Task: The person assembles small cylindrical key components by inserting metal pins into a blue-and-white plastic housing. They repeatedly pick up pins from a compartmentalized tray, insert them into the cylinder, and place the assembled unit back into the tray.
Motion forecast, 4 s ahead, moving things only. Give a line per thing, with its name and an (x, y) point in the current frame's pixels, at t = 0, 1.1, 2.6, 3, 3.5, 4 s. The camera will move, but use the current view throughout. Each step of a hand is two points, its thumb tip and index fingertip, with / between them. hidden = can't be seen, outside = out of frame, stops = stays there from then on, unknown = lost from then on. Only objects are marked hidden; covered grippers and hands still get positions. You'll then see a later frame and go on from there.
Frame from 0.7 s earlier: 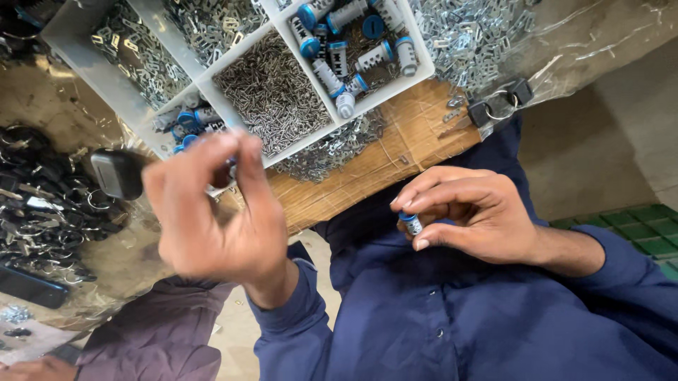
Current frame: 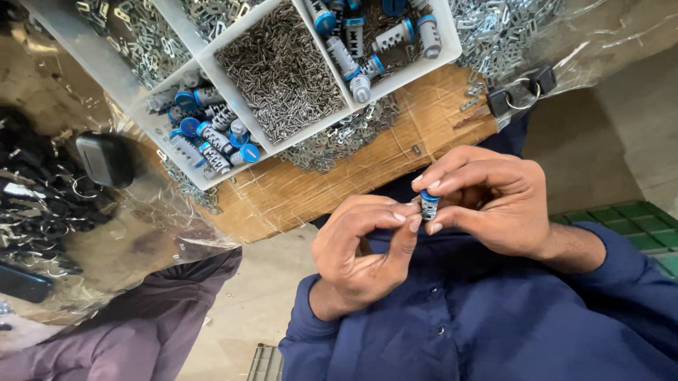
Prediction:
blue-and-white lock cylinder: (429, 205) (421, 202) (373, 227) (503, 208) (440, 176) (300, 266)
black-headed keys on a ring: hidden hidden hidden hidden (275, 254) (249, 298)
left hand: (412, 216)/(394, 217) (364, 222)/(364, 218) (361, 246)/(360, 241) (465, 217)/(465, 185) (347, 250)/(304, 227) (293, 286)/(269, 280)
right hand: (436, 213)/(434, 189) (431, 215)/(423, 182) (387, 240)/(371, 213) (524, 229)/(507, 194) (460, 181)/(446, 167) (327, 243)/(290, 256)

